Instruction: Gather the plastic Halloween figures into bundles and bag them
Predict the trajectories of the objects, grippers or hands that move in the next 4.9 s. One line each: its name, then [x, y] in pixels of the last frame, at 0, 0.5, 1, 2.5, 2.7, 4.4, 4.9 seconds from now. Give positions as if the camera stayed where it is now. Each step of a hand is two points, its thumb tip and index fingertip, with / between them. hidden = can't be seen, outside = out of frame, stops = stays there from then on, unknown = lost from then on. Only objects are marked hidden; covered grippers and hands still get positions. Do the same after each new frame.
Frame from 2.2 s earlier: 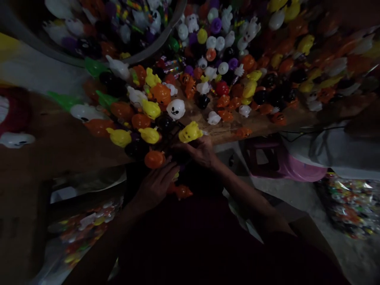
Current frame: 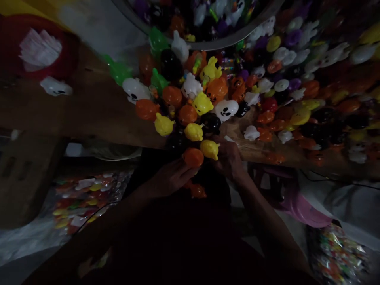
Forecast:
orange Halloween figure stick: [198, 191] [196, 189] [181, 197] [224, 171] [233, 171] hidden [214, 142]
yellow figure stick with purple collar: [193, 173] [192, 171] [192, 181] [247, 208] [258, 214] hidden [215, 164]
left hand: [189, 173]/[200, 166] [188, 176]/[199, 166] [197, 189]/[197, 170] [225, 188]/[232, 169] [223, 176]/[235, 164] [207, 154]/[220, 139] [211, 153]/[221, 126]
right hand: [207, 147]/[208, 157] [196, 148]/[198, 154] [212, 180]/[206, 172] [217, 192]/[215, 182] [217, 185]/[215, 180] unknown

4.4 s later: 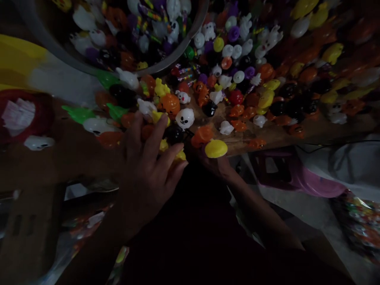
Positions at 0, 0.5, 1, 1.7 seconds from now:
yellow figure stick with purple collar: hidden [199, 166] [210, 125] [209, 128]
left hand: [178, 161]/[184, 144] [174, 160]/[169, 136] [196, 146]/[200, 134] [190, 143]/[193, 138]

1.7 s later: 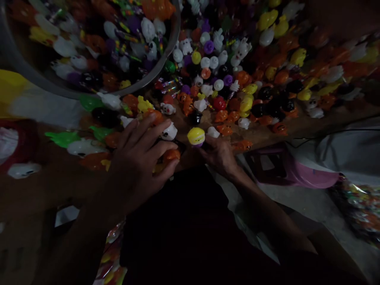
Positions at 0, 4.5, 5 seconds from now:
yellow figure stick with purple collar: [196, 136] [176, 137] [176, 137]
clear plastic bag: hidden outside [83, 85]
right hand: [195, 148]/[195, 148] outside [149, 108]/[141, 116]

